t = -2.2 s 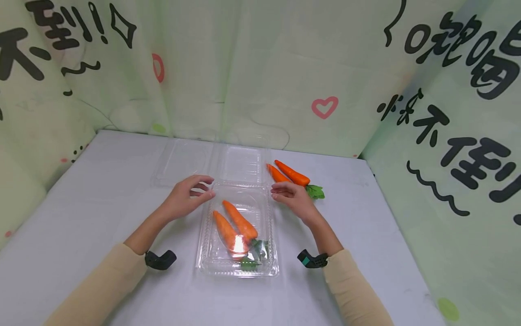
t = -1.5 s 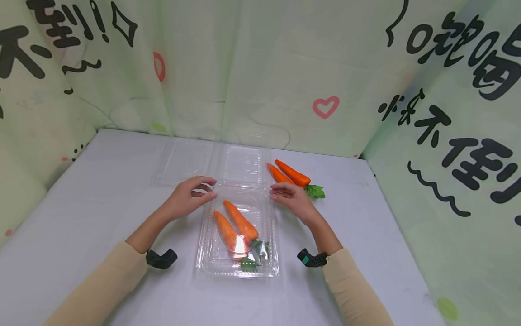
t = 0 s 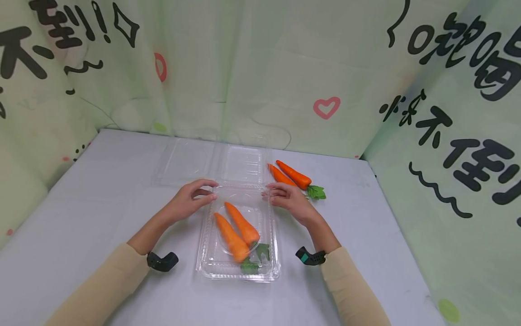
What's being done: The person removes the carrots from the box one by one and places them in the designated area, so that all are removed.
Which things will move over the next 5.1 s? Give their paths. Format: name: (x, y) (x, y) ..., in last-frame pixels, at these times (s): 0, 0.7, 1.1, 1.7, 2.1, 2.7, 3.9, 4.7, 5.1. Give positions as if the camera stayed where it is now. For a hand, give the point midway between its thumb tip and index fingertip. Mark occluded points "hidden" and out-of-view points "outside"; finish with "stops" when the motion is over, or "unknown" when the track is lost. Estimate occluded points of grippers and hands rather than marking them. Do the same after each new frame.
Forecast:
clear plastic clamshell box: (239, 233) (241, 232) (242, 232) (242, 232) (241, 231) (235, 229) (222, 229) (214, 228) (213, 228)
left hand: (225, 191) (227, 190) (227, 190) (227, 190) (225, 189) (219, 186) (205, 180) (196, 177) (188, 175)

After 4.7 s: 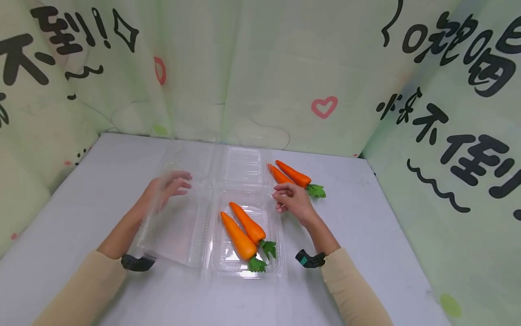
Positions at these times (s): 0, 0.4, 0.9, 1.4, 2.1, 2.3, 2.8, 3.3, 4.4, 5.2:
left hand: (196, 178) (189, 176) (175, 179) (164, 178) (159, 185) (158, 189) (157, 193) (160, 189) (180, 187) (190, 185)
right hand: (280, 191) (283, 191) (282, 191) (281, 190) (281, 187) (281, 186) (281, 186) (284, 184) (277, 184) (271, 186)

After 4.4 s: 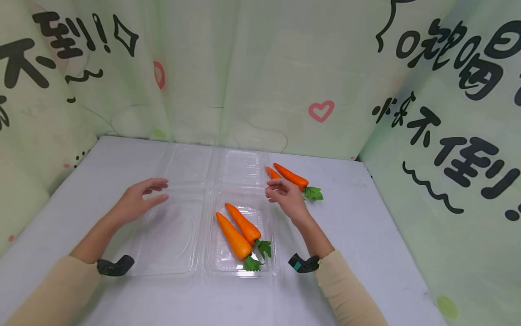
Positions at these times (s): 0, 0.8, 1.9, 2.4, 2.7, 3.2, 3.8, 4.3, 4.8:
left hand: (178, 189) (188, 187) (201, 190) (204, 191) stops
right hand: (273, 186) (268, 188) (260, 193) (257, 196) (256, 199) (252, 203) (249, 210) (245, 216) (241, 222)

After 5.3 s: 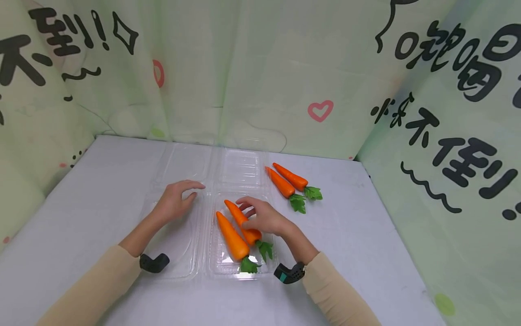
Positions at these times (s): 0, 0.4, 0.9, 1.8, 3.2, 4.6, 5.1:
orange carrot with green leaves: (244, 224) (247, 217) (251, 211) (261, 202) (282, 202) (289, 207) (289, 208)
left hand: (209, 190) (215, 194) (221, 201) (221, 201) (222, 198) (219, 200) (221, 205)
right hand: (245, 213) (249, 206) (253, 201) (265, 193) (285, 193) (292, 197) (293, 198)

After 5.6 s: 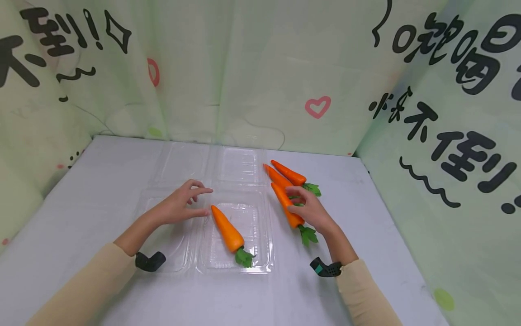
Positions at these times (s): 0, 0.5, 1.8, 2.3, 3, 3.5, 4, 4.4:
right hand: (292, 197) (289, 200) (288, 201) (289, 195) (282, 192) (278, 191) (272, 193) (266, 195)

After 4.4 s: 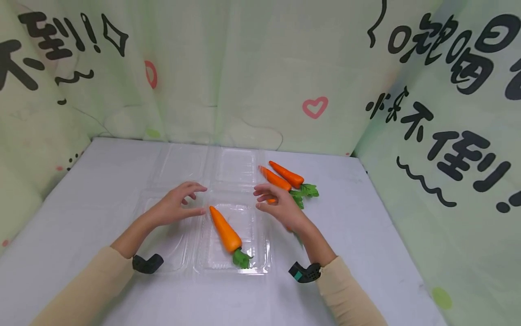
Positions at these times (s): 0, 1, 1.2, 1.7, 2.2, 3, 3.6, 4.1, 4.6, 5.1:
right hand: (263, 195) (254, 200) (251, 201) (246, 205) (241, 208) (235, 213) (232, 217) (229, 221) (228, 225) (227, 225)

